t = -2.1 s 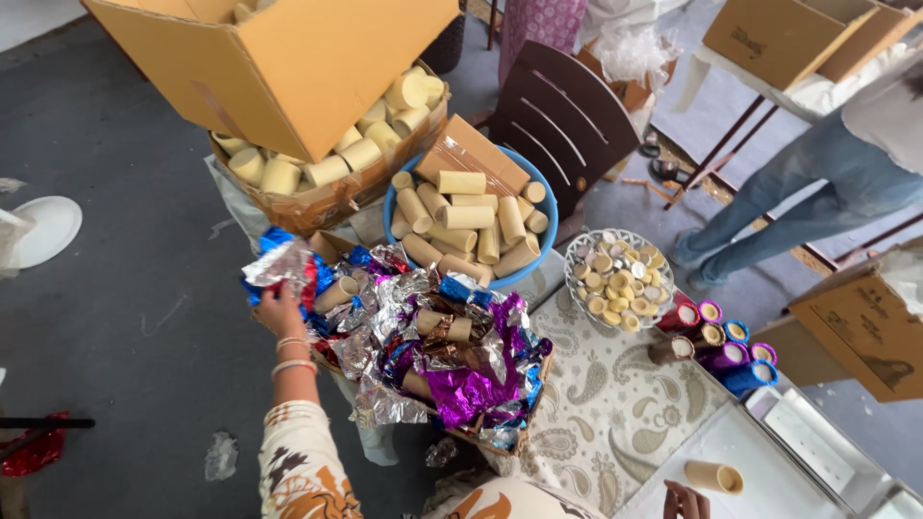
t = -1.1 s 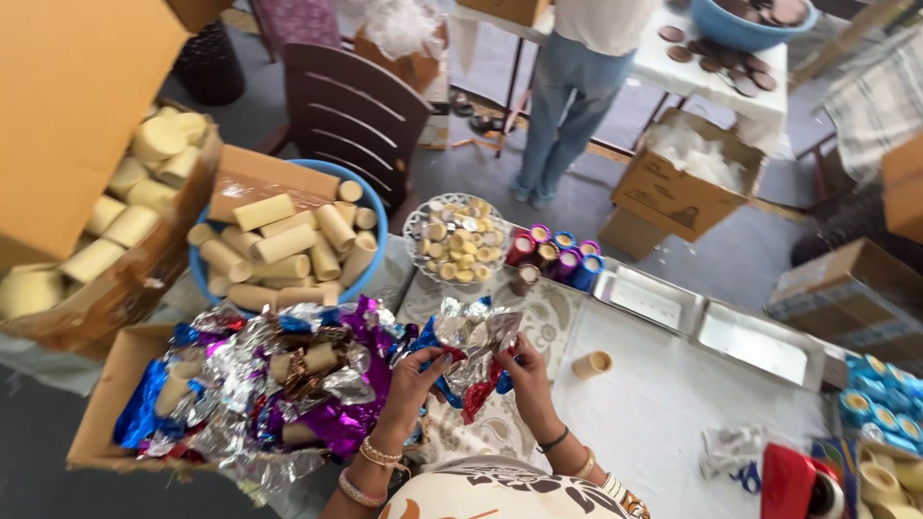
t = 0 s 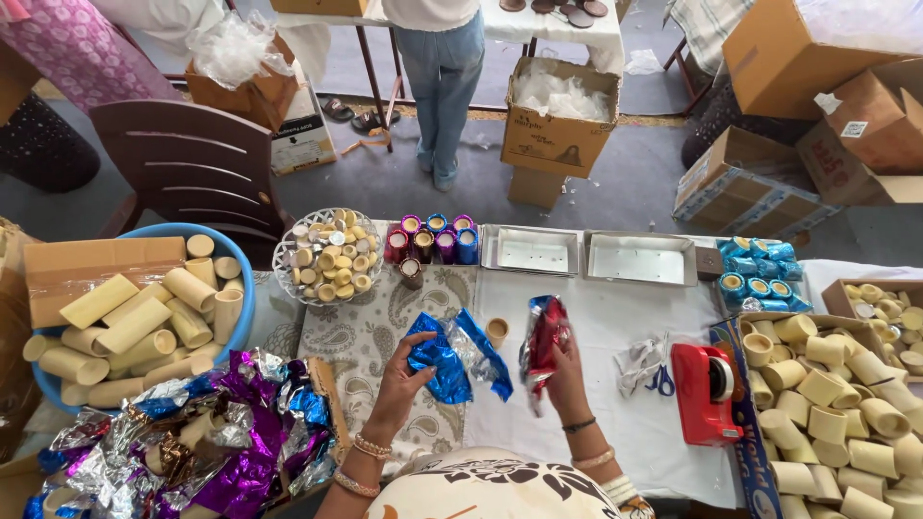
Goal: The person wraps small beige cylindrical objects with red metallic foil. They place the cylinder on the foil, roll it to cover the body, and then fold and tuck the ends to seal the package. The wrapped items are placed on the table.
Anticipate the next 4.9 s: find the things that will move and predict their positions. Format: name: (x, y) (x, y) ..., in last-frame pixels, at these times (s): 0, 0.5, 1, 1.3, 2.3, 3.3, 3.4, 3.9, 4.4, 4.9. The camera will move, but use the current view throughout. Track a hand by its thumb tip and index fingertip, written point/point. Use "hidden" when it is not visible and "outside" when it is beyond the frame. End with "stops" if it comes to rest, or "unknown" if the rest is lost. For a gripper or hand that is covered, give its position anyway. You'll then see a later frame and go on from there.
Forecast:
red metallic foil sheet: (542, 346) (545, 338) (570, 337) (560, 357) (579, 326) (544, 357) (545, 357) (542, 372) (533, 374) (493, 393)
blue metallic foil sheet: (454, 358) (468, 362) (449, 355) (488, 355) (469, 365) (440, 355) (439, 355) (442, 360) (438, 364) (427, 354)
left hand: (438, 370)/(436, 335) (453, 376)/(448, 329) (429, 371)/(444, 354) (503, 366)/(501, 349) (461, 369)/(461, 358) (429, 373)/(425, 364) (428, 372)/(422, 367) (427, 370)/(422, 359) (423, 373)/(419, 361) (420, 371)/(412, 371)
right hand: (553, 338)/(551, 319) (542, 355)/(535, 332) (542, 345)/(556, 311) (533, 351)/(520, 335) (578, 328)/(569, 325) (589, 313)/(588, 326) (593, 312)/(594, 325) (598, 315)/(599, 325) (598, 316)/(600, 327) (495, 363)/(494, 356)

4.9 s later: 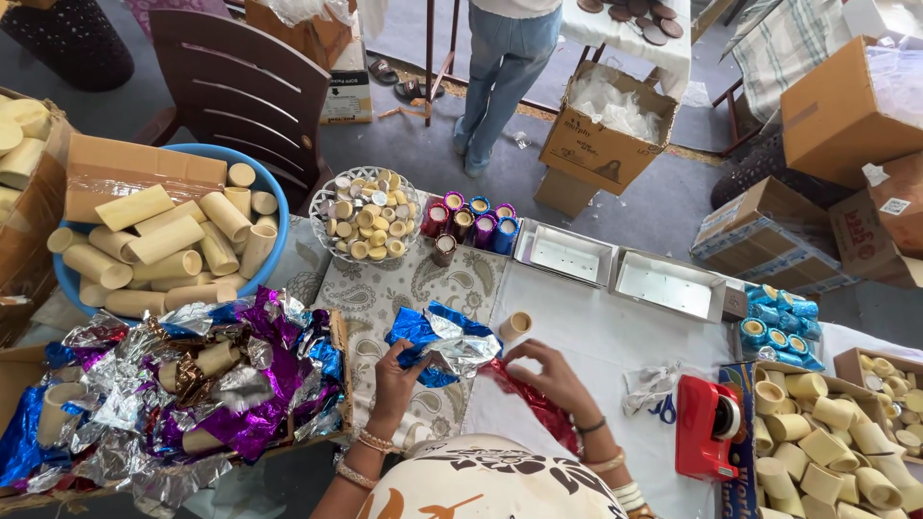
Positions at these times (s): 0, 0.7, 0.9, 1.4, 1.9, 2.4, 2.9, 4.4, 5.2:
red metallic foil sheet: (534, 401) (655, 227) stops
blue metallic foil sheet: (441, 342) (440, 352) (446, 356) (439, 350) (479, 384) (485, 361) (490, 341) (391, 307) (390, 314)
left hand: (430, 356)/(423, 354) (427, 359)/(421, 356) (437, 365)/(429, 359) (416, 365)/(409, 338) (477, 375)/(466, 372) (481, 373)/(474, 364) (475, 377)/(477, 364) (391, 334)/(378, 317) (408, 333)/(412, 310)
right hand: (510, 367)/(508, 359) (492, 369)/(496, 365) (494, 359)/(505, 356) (505, 367)/(505, 359) (494, 372)/(497, 364) (499, 375)/(504, 366) (500, 379)/(496, 383) (412, 314)/(414, 311) (417, 341)/(410, 335)

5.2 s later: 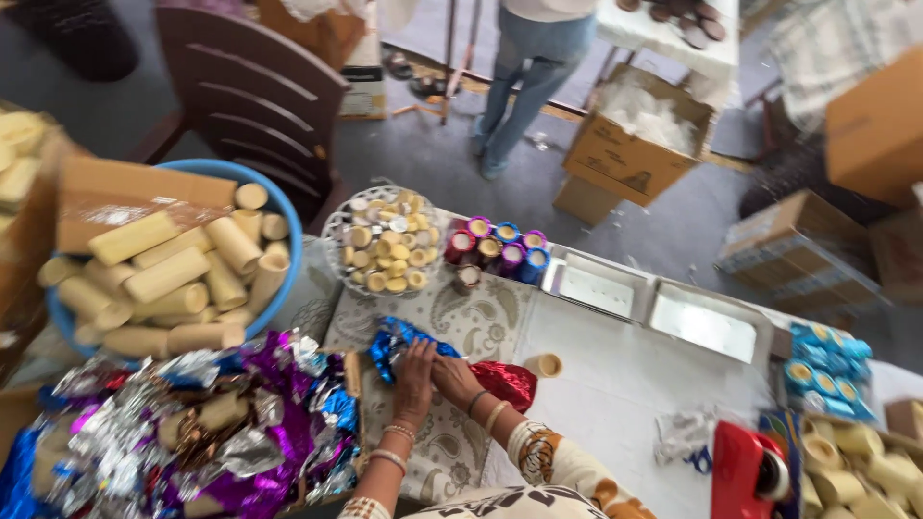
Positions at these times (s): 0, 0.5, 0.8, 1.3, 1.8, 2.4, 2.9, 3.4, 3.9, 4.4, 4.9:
red metallic foil sheet: (503, 383) (503, 383) (503, 383) (503, 383) (503, 383) (503, 383) (503, 383) (503, 383) (503, 383) (503, 383) (582, 426)
blue metallic foil sheet: (405, 346) (412, 358) (409, 355) (376, 343) stops
small rectangular metal tray: (594, 285) (594, 285) (594, 285) (594, 285) (594, 285) (591, 291) (589, 291) (586, 291) (410, 336) (407, 335) (414, 333)
left hand: (424, 368)/(429, 344) (421, 377)/(420, 348) (420, 366)/(407, 339) (408, 361)/(406, 350) (418, 378)/(409, 348) (416, 376)/(408, 346) (413, 375)/(406, 345) (405, 373)/(399, 343) (404, 370)/(398, 357) (413, 416)/(404, 397) (515, 383)/(522, 370)
right hand: (432, 375)/(425, 369) (457, 382)/(449, 372) (466, 386)/(466, 382) (605, 331)/(606, 319) (605, 321)/(601, 321) (565, 306)/(569, 305) (545, 296)/(552, 303) (585, 307)/(591, 312) (429, 385)/(424, 374) (422, 392)/(414, 374) (533, 383)/(539, 355)

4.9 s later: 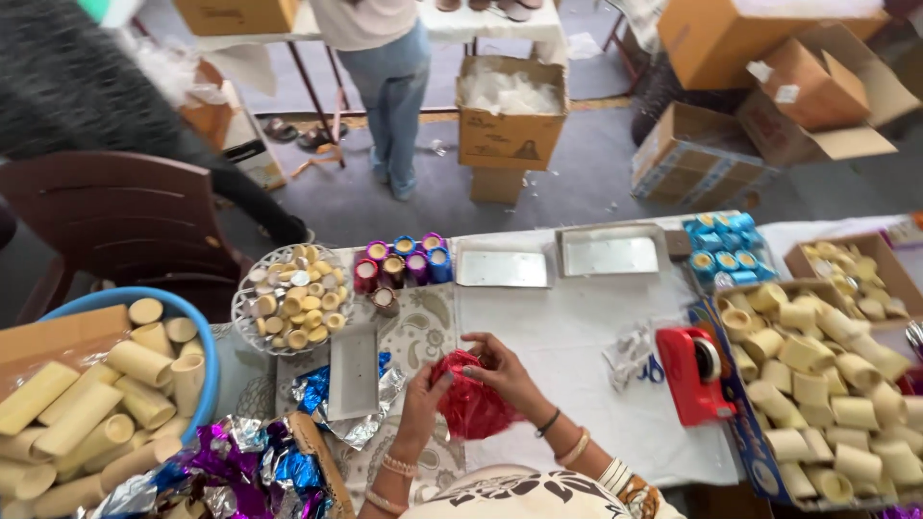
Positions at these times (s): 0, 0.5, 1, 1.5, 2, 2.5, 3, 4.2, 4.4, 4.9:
red metallic foil sheet: (473, 396) (586, 401) (666, 373) (713, 366) (698, 360) (753, 355) (867, 377) (685, 351) (685, 350) (641, 361)
left hand: (453, 375)/(458, 360) (480, 339)/(478, 328) (510, 354)/(500, 326) (522, 368)/(515, 336) (515, 386)/(507, 354) (498, 342)/(482, 315) (558, 352)/(549, 331) (477, 329)/(473, 332) (477, 334)/(472, 338) (462, 344)/(459, 350)
right hand: (465, 369)/(462, 341) (525, 369)/(519, 363) (564, 346)/(566, 337) (583, 337)/(588, 319) (570, 326)/(566, 327) (562, 342)/(566, 328) (565, 352)/(565, 332) (572, 333)/(565, 337) stops

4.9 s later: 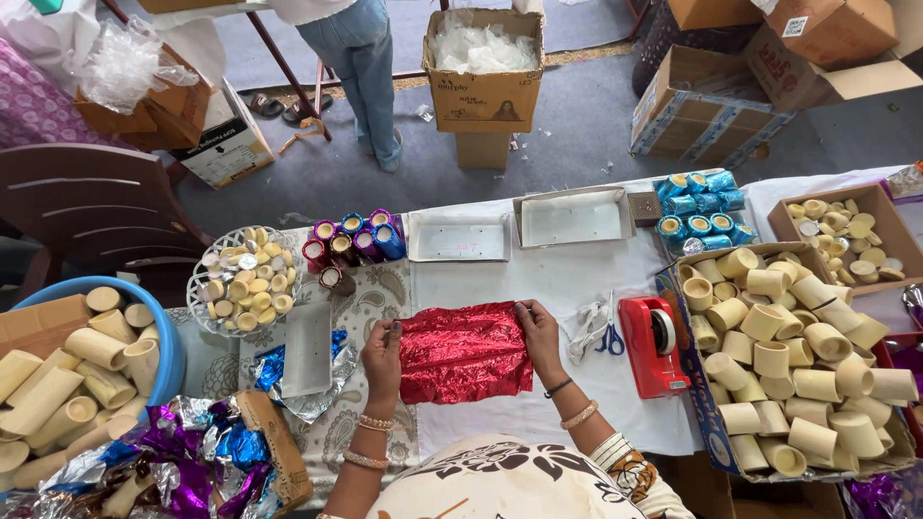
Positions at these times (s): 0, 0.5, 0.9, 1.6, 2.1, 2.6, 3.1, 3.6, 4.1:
red metallic foil sheet: (463, 352) (479, 346) (479, 351) (479, 396) (498, 384) (474, 391) (477, 386) (490, 381) (494, 383)
left hand: (395, 325)/(396, 330) (412, 347)/(413, 321) (419, 350)/(415, 322) (434, 363)/(430, 345) (427, 370)/(415, 355) (435, 349)/(420, 320) (454, 365)/(434, 320) (455, 362)/(438, 334) (468, 377)/(458, 373)
right hand: (519, 304)/(512, 309) (539, 307)/(535, 308) (543, 320)/(547, 312) (448, 353)/(449, 356) (473, 342)/(473, 340) (441, 361)/(441, 348) (461, 344)/(452, 343) (473, 337)/(468, 334) (499, 331)/(494, 327)

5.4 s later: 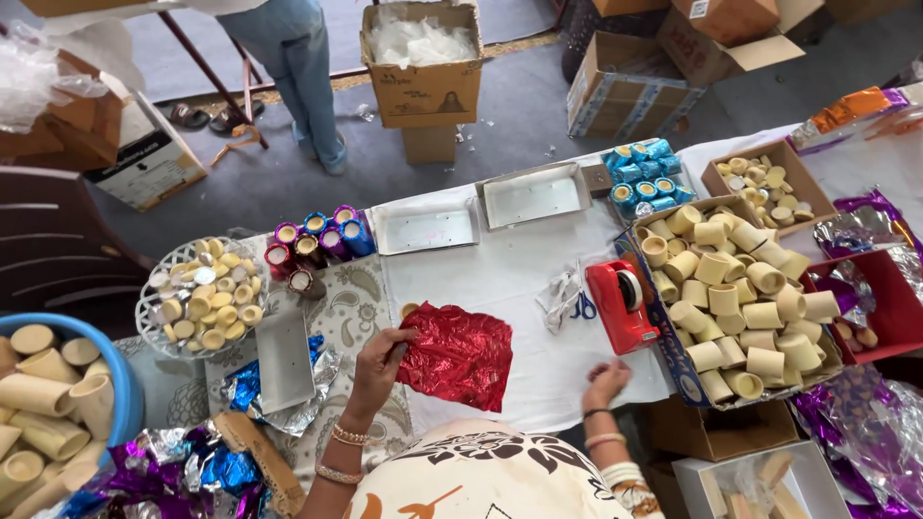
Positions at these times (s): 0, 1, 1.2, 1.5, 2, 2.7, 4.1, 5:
red metallic foil sheet: (456, 355) (437, 341) (439, 350) (436, 360) (443, 347) (429, 348) (428, 332) (428, 332)
small beige cylinder: (410, 310) (410, 310) (410, 310) (410, 310) (410, 310) (410, 310) (418, 321) (416, 333)
left hand: (406, 347)/(414, 335) (408, 394)/(382, 336) (412, 404)/(385, 348) (398, 405)/(392, 374) (376, 381)/(395, 378) (406, 382)/(424, 363) (425, 373)/(400, 331) (412, 375)/(384, 340)
right hand: (618, 356)/(617, 358) (501, 322)/(499, 335) (506, 334)/(506, 324) (507, 364)/(486, 349) (467, 314)/(476, 317) (432, 292)/(441, 292) (427, 341)/(424, 310) (432, 348)/(416, 320)

